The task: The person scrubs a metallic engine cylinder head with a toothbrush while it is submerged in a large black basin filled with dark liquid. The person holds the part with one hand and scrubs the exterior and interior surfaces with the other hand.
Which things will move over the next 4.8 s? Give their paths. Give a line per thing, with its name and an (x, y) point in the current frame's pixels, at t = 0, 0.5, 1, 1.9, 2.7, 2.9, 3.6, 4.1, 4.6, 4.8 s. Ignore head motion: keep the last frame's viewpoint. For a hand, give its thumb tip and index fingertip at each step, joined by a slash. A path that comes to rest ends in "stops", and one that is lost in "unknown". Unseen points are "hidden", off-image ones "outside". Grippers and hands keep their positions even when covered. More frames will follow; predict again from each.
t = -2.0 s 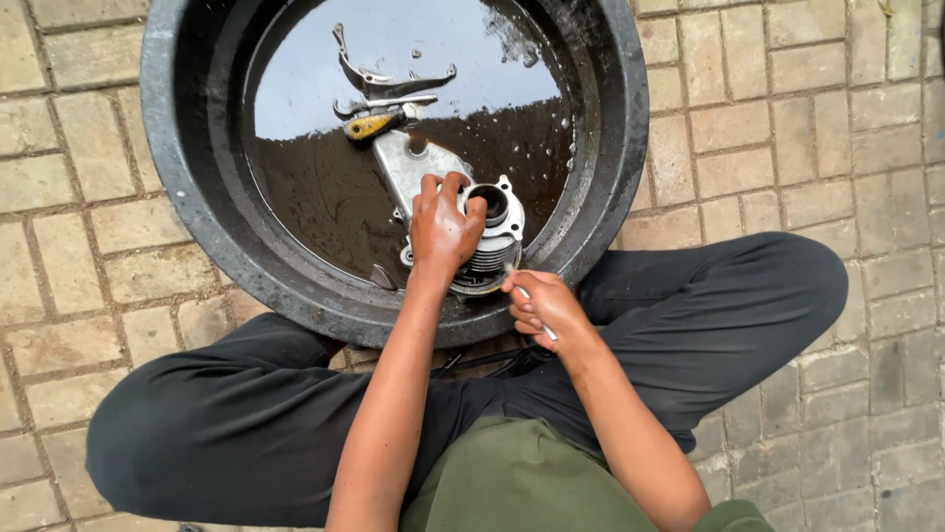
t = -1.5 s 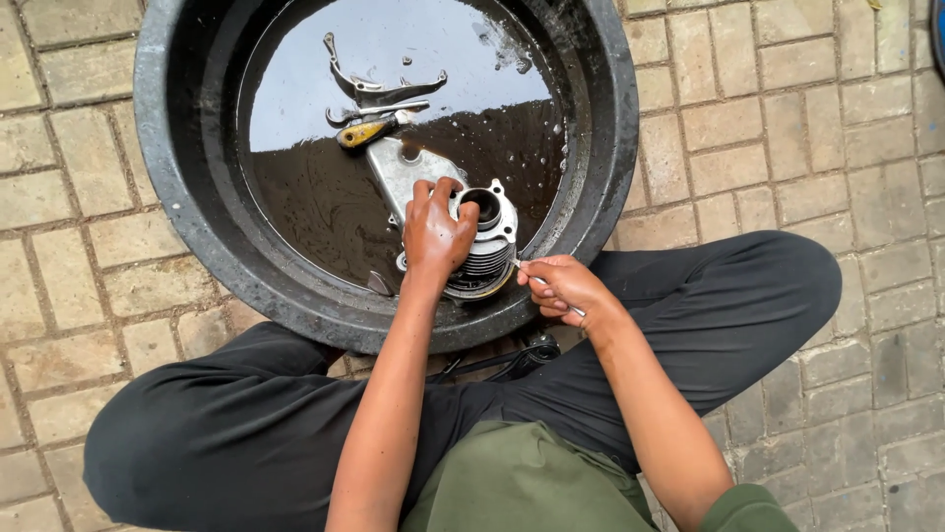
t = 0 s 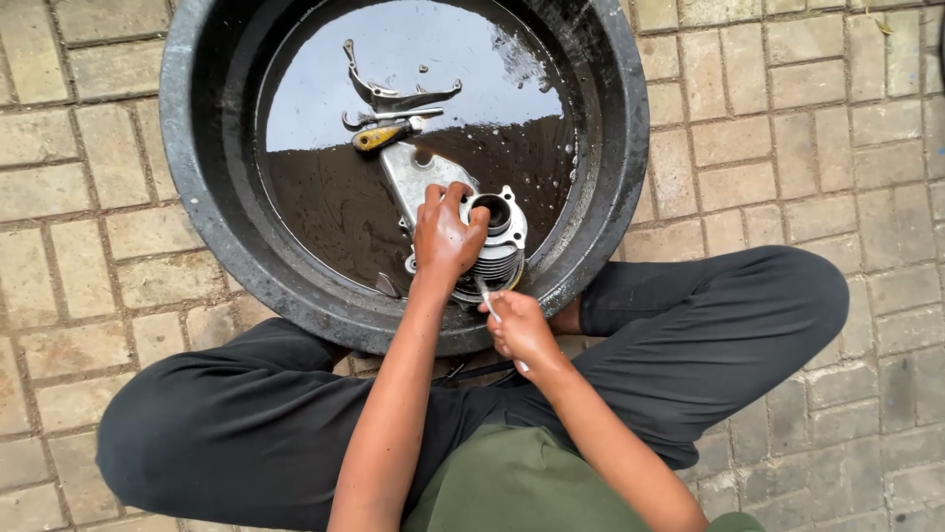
white toothbrush: (499, 324) (521, 317) (524, 322) (514, 298) (516, 282) (536, 277) (532, 291) (609, 230) (540, 289) (527, 301)
right hand: (497, 298)/(484, 306) (507, 289)/(498, 299) (512, 306)/(506, 321) (507, 290)/(507, 301) (506, 275)/(505, 286) (525, 261)/(524, 273) (527, 268)/(519, 280) (601, 218)/(597, 230) (534, 259)/(523, 270) (523, 262)/(508, 275)

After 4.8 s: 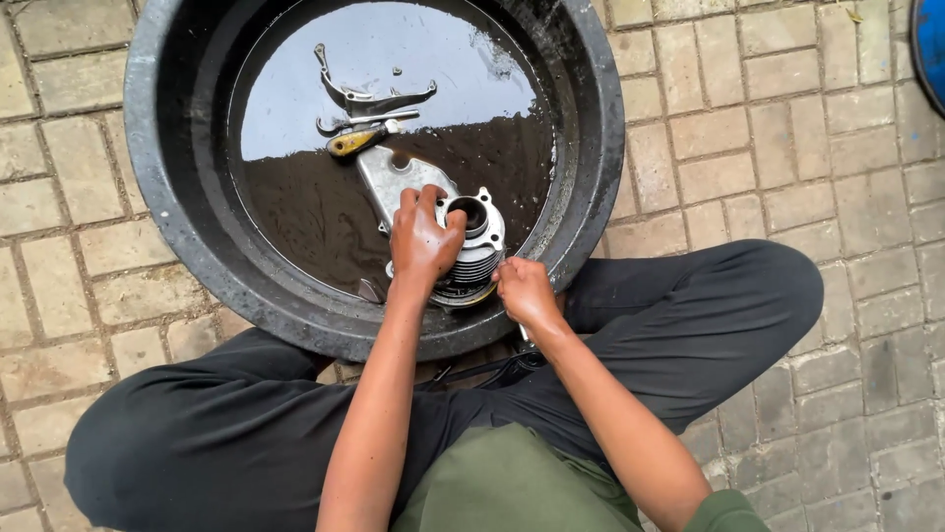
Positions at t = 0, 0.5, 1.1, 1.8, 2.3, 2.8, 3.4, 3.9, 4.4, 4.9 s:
white toothbrush: (512, 303) (474, 335) (526, 296) (498, 334) (512, 308) (516, 301) (526, 304) (527, 304) (521, 287) (516, 303)
right hand: (506, 264)/(492, 278) (459, 315)/(450, 329) (519, 262)/(509, 276) (479, 307)/(479, 318) (499, 272)/(499, 290) (504, 263)/(506, 279) (513, 264)/(511, 284) (508, 271)/(512, 289) (507, 250)/(509, 270) (506, 261)/(502, 285)

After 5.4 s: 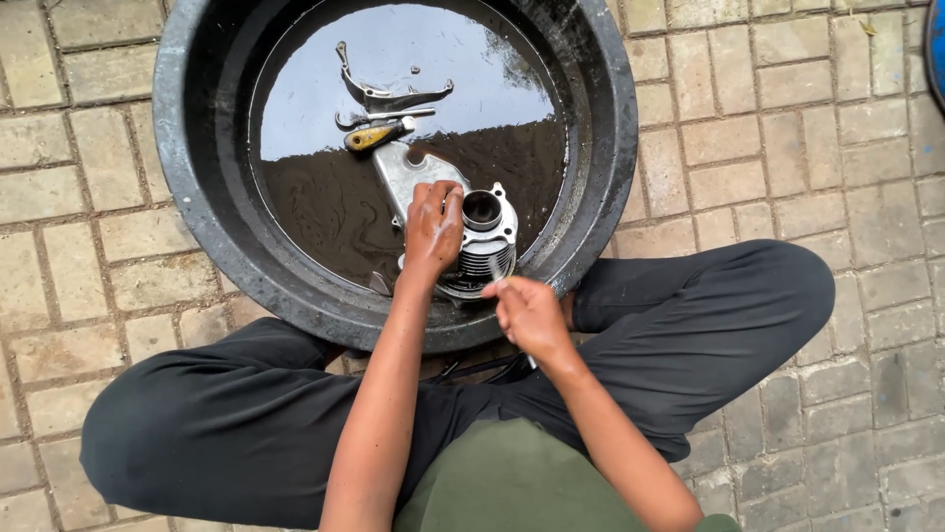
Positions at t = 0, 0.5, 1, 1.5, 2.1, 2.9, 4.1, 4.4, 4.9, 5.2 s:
white toothbrush: (511, 313) (528, 300) (611, 232) (571, 211) (538, 268) (493, 307) (488, 309) (490, 307) (483, 315) (495, 300)
left hand: (457, 192)/(462, 192) (453, 188)/(460, 193) (445, 189)/(460, 194) (462, 221)/(465, 185) (432, 296)/(430, 250) (436, 261)/(452, 225) (426, 269)/(451, 228) stops
right hand: (505, 288)/(487, 295) (519, 290)/(514, 280) (609, 215)/(572, 220) (555, 203)/(535, 212) (530, 269)/(512, 270) (476, 299)/(482, 308) (468, 296)/(475, 309) (469, 295)/(477, 306) (466, 302)/(471, 309) (475, 284)/(475, 296)

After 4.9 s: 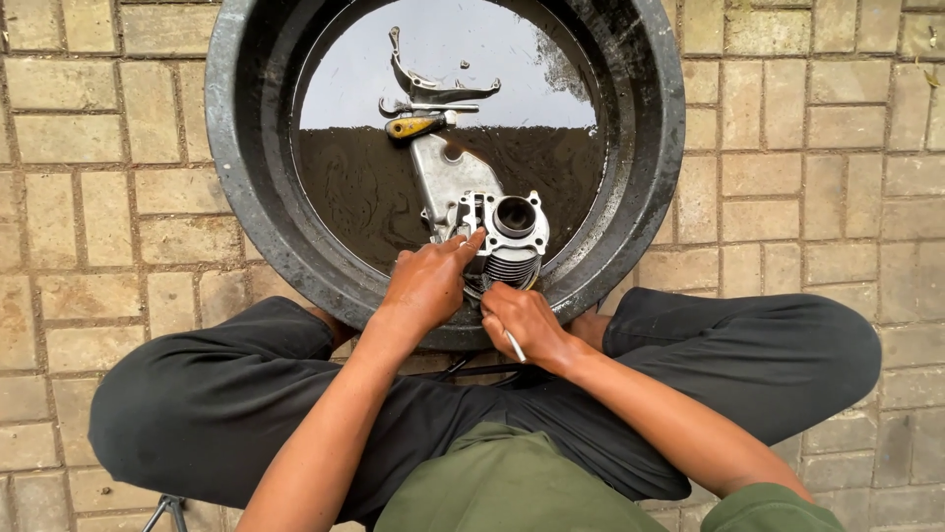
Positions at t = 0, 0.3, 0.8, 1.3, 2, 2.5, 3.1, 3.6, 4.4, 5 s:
white toothbrush: (503, 327) (519, 315) (519, 310) (515, 317) (538, 303) (536, 306) (534, 304) (519, 312) (533, 304) (535, 306)
right hand: (489, 312)/(492, 319) (501, 296)/(499, 308) (502, 289)/(502, 303) (502, 300)/(503, 308) (520, 287)/(517, 310) (516, 291)/(513, 309) (520, 291)/(516, 312) (508, 296)/(498, 310) (518, 280)/(502, 290) (517, 287)/(502, 296)

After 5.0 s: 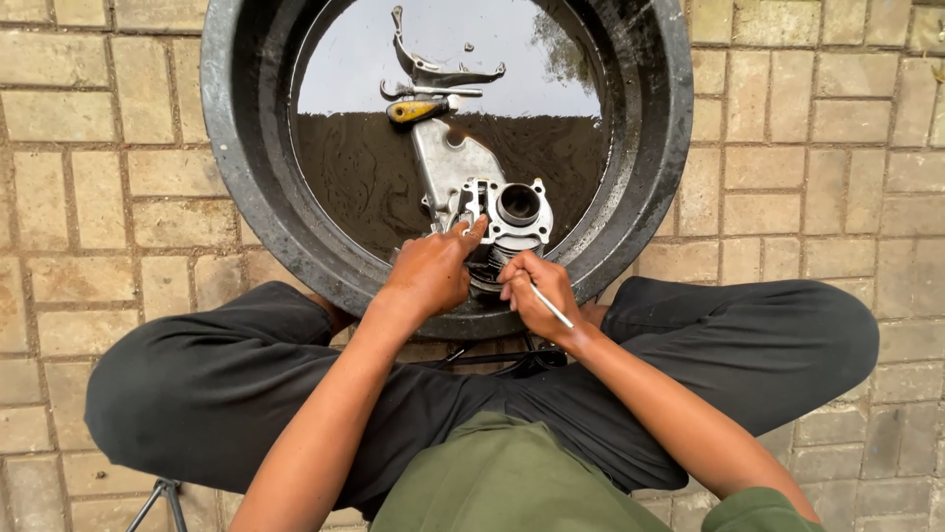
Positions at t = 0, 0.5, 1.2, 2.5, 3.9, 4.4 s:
white toothbrush: (536, 293) (523, 295) (517, 299) (520, 295) (563, 206) (607, 200)
right hand: (518, 273)/(503, 283) (505, 276)/(495, 288) (501, 275)/(492, 289) (504, 274)/(491, 284) (553, 206)/(553, 206) (603, 203)/(600, 199)

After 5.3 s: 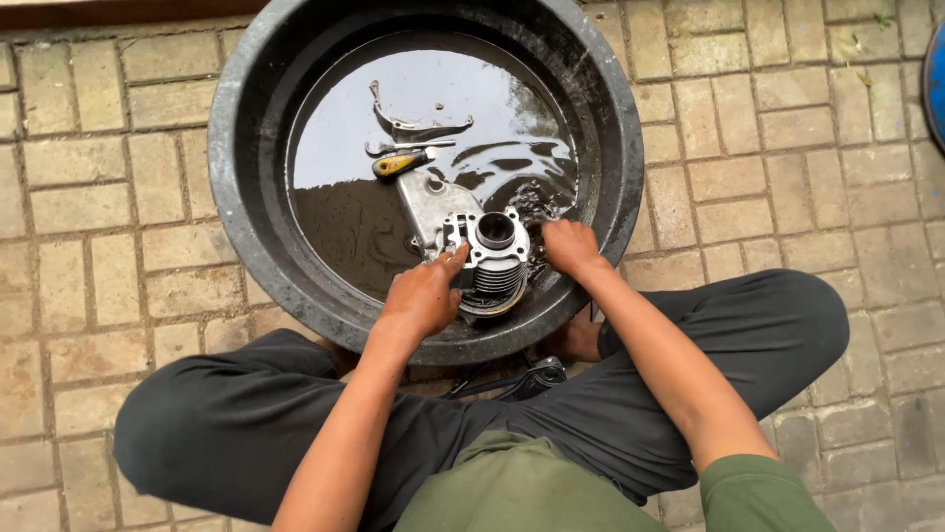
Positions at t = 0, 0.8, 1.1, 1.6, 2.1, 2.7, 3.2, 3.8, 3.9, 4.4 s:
white toothbrush: (549, 236) (485, 291) (486, 303) (488, 308) (491, 303) (488, 302) (491, 285) (501, 285) (529, 278) (544, 200)
left hand: (454, 295)/(464, 250) (470, 278)/(469, 273) (479, 288)/(472, 274) (463, 265)/(467, 238) (456, 255)/(464, 237) stops
right hand: (555, 238)/(555, 244) (499, 316)/(495, 287) (486, 320)/(484, 299) (488, 309)/(483, 295) (492, 311)/(487, 301) (487, 308)/(479, 299) (493, 291)/(487, 284) (502, 294)/(494, 289) (531, 290)/(524, 281) (555, 210)/(549, 214)

